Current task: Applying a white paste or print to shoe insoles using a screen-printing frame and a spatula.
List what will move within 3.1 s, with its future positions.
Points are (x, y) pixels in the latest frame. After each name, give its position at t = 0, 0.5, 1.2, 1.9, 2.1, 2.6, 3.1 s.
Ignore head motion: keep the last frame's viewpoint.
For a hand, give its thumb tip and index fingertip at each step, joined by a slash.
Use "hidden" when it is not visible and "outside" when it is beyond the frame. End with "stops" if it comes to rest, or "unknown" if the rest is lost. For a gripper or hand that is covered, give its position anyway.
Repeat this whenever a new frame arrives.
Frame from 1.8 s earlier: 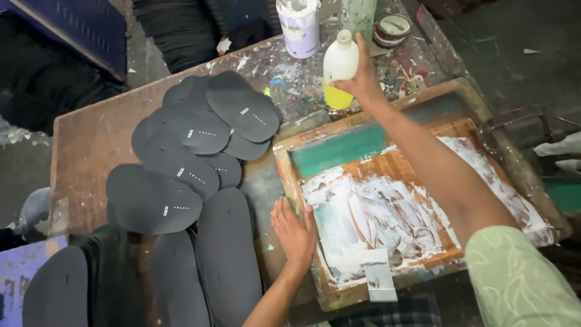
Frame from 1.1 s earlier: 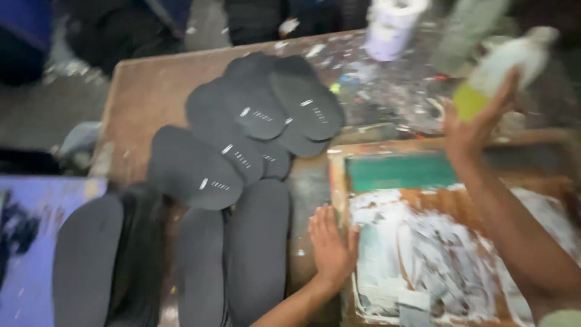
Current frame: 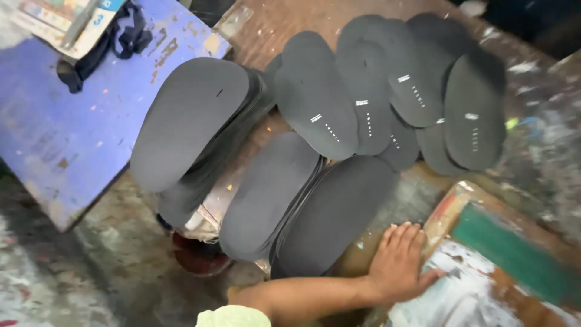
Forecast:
left hand: (442, 273)/(417, 232) outside/(470, 274) outside outside outside unknown

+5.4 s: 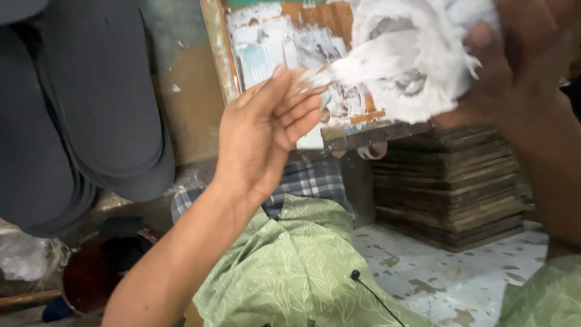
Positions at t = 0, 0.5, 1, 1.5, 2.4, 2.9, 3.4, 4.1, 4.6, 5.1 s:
lavender can of white paste: (427, 55) (432, 30) (429, 38) (467, 57) (441, 83) (442, 97) (434, 90) (434, 109) (460, 72) (455, 71)
long paste-coated spatula: (354, 68) (279, 79) (290, 95) (281, 115) (385, 148) (396, 155) (377, 136) (396, 141) (349, 135) (293, 63)
left hand: (278, 73)/(299, 77) (209, 105)/(219, 99) (249, 161)/(266, 137) (238, 171)/(258, 142) (359, 264)/(373, 213) (387, 278)/(395, 216) (342, 251)/(360, 207) (362, 223)/(388, 178) (271, 225)/(289, 202) (222, 49)/(226, 51)
right hand: (439, 111)/(473, 37) (436, 68)/outside (425, 79)/(476, 3) (427, 100)/(535, 33) (440, 160)/(470, 76) (443, 170)/(481, 80) (440, 161)/(469, 79) (441, 183)/(477, 105) (431, 117)/(488, 49) (430, 110)/(511, 41)

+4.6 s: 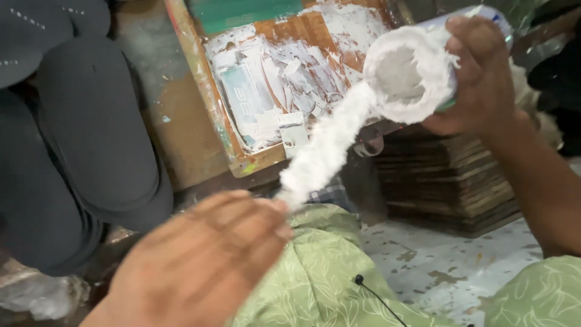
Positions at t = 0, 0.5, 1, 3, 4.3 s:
long paste-coated spatula: (325, 150) (269, 77) (245, 87) hidden hidden
small flat squeegee scraper: (292, 134) (292, 134) (292, 134) (292, 134) (295, 93)
wooden screen-printing frame: (295, 64) (295, 64) (295, 64) (295, 64) (292, 27)
left hand: (260, 250)/(276, 224) (197, 75)/(201, 75) (170, 76)/(176, 80) (240, 101)/(204, 86) (215, 97)/(205, 88)
right hand: (411, 112)/(453, 41) (409, 105)/(473, 32) (417, 112)/(472, 42) unknown

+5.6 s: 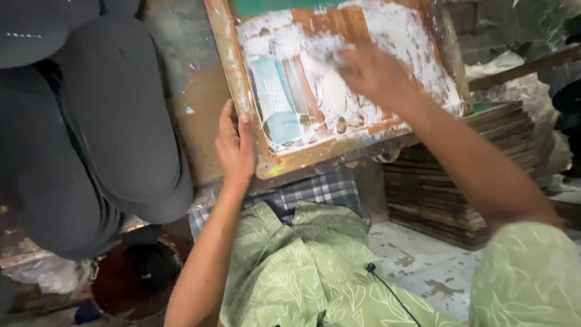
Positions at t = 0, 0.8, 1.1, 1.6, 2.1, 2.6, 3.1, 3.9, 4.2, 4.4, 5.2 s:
small flat squeegee scraper: (330, 58) (334, 117) (335, 58) (351, 62) (331, 131) (340, 123) (330, 121) (318, 101) (349, 55) (345, 108) (396, 59)
wooden screen-printing frame: (338, 64) (335, 64) (331, 63) (334, 64) (334, 62) (331, 65) (329, 60) (332, 61) (330, 69) (331, 66) (350, 41)
left hand: (246, 118)/(233, 103) (247, 118)/(228, 105) (244, 118)/(227, 106) (245, 119)/(228, 107) (246, 117)/(227, 104) (246, 117)/(226, 104) (245, 118)/(226, 104) (244, 117)/(226, 103) (244, 120)/(227, 106) (244, 119)/(224, 105) (292, 58)/(266, 9)
right hand: (335, 78)/(331, 70) (340, 120)/(329, 104) (348, 83)/(338, 67) (361, 82)/(351, 65) (350, 132)/(335, 114) (354, 131)/(344, 114) (350, 128)/(335, 112) (333, 118)/(318, 97) (359, 80)/(350, 68) (360, 121)/(346, 103) (398, 82)/(400, 63)

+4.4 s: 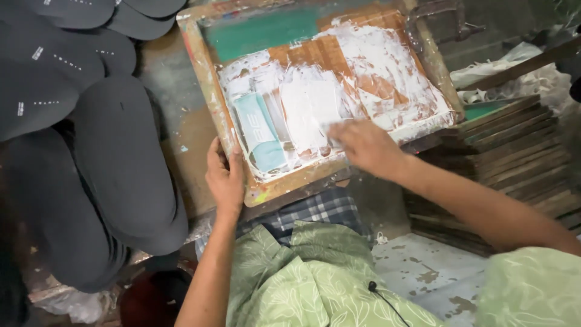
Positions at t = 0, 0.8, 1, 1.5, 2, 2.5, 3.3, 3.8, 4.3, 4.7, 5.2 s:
plastic bottle of yellow liquid: hidden outside outside outside outside (283, 8) outside outside outside outside hidden
small flat squeegee scraper: (329, 130) (368, 82) (368, 84) (360, 103) (372, 93) (379, 87) (377, 79) (374, 84) (371, 72) (355, 85) (332, 99)
wooden screen-printing frame: (318, 93) (324, 74) stops
left hand: (237, 150)/(220, 139) (270, 94)/(241, 58) outside outside outside (287, 53)/(319, 33) outside outside (402, 180)/(394, 181) (390, 211)/(396, 211) (251, 177)/(208, 162)
right hand: (345, 140)/(328, 126) (373, 102)/(372, 85) (373, 98)/(374, 84) (368, 122)/(369, 104) (378, 105)/(379, 91) (384, 98)/(387, 84) (387, 94)/(388, 79) (377, 95)/(379, 82) (378, 84)/(383, 70) (358, 95)/(358, 78) (338, 108)/(329, 95)

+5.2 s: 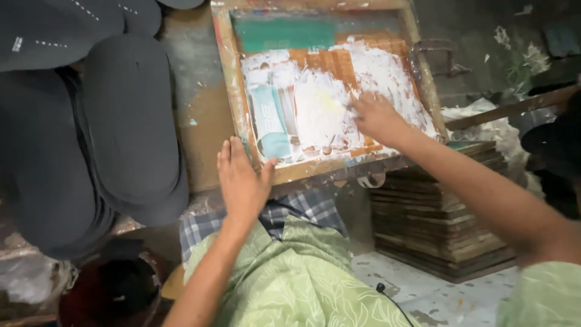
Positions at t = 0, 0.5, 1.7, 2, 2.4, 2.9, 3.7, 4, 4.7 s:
small flat squeegee scraper: (351, 106) (357, 106) (304, 69) (305, 111) (331, 101) (315, 64) (322, 86) (338, 87) (340, 110)
left hand: (271, 161)/(233, 139) (239, 116)/(232, 108) (251, 116)/(234, 103) (252, 116)/(233, 102) (252, 115)/(236, 104) (251, 114)/(235, 103) (254, 115)/(236, 104) stops
right hand: (355, 115)/(348, 102) (369, 116)/(353, 105) (314, 80)/(303, 70) (329, 117)/(310, 116) (358, 104)/(333, 102) (332, 80)/(314, 68) (349, 96)/(327, 97) (362, 97)/(343, 87) (352, 115)/(341, 99)

